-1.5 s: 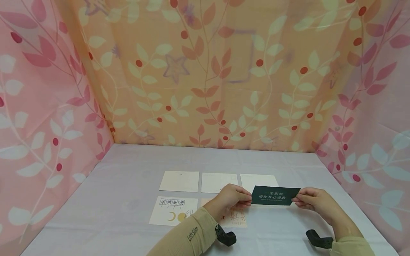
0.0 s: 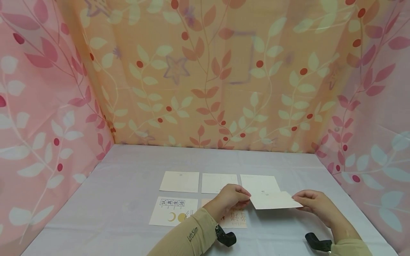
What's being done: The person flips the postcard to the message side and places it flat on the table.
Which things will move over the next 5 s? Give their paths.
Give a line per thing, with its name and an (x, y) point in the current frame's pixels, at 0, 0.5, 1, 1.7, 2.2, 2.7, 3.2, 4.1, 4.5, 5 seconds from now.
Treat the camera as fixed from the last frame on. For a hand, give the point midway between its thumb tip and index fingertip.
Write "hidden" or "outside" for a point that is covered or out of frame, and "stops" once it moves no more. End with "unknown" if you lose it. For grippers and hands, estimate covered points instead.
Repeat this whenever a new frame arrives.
dark green postcard with white back: (274, 201) (273, 201) (272, 203) (271, 205) (271, 206) (272, 207) (272, 209) (271, 212) stops
right hand: (293, 199) (292, 202) (291, 203) (291, 206) (291, 205) (292, 206) (293, 209) stops

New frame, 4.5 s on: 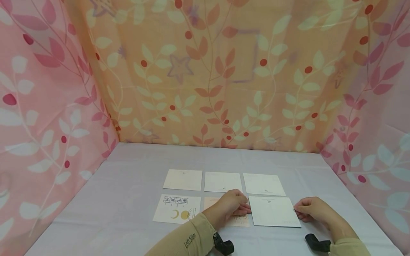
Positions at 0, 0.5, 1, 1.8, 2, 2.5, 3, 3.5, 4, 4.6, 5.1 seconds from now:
left hand: (247, 202) (248, 202) (250, 206) (250, 205) (250, 204) (243, 200) (229, 200) (215, 199) (207, 197) (200, 197) (200, 196)
right hand: (295, 211) (295, 212) (295, 212) (295, 212) (295, 211) (290, 203) (279, 198) (267, 193) (253, 196) (249, 198) (247, 199)

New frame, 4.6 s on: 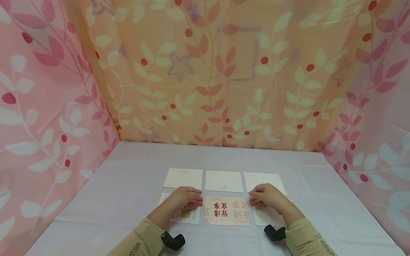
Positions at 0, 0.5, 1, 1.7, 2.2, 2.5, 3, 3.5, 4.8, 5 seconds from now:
left hand: (200, 196) (201, 195) (200, 195) (199, 193) (199, 192) (200, 192) (200, 193) (204, 195) (208, 199) (207, 198)

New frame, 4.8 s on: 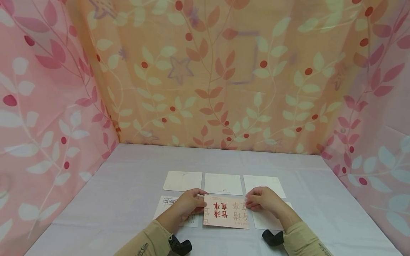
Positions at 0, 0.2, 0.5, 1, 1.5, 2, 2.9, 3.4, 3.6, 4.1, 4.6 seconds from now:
pink postcard with red characters: (226, 212) (225, 211) (225, 208) (225, 205) (225, 204) (226, 202) (227, 197) stops

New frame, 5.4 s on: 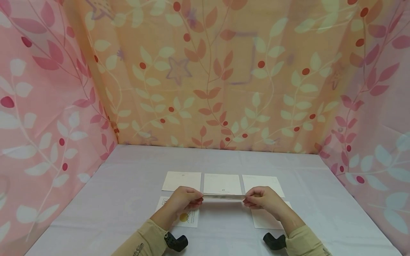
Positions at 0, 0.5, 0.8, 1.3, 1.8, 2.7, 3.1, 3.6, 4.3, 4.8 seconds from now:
pink postcard with red characters: (224, 197) (225, 200) (225, 202) (225, 203) (224, 204) (224, 205) (223, 206) (222, 209) stops
right hand: (245, 200) (245, 202) (245, 202) (244, 203) (243, 204) (244, 204) (244, 206) (243, 208) stops

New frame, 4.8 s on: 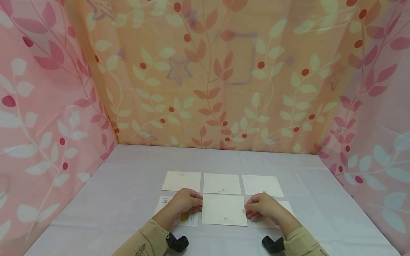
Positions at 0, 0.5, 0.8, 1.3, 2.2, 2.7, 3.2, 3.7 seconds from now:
pink postcard with red characters: (224, 210) (223, 210) (223, 211) (223, 211) (217, 215) stops
left hand: (202, 203) (202, 204) (201, 204) (201, 204) (195, 200) (186, 196) (175, 195) (163, 196)
right hand: (244, 210) (244, 209) (244, 209) (243, 209) (236, 200) (223, 200) (211, 203) (201, 204)

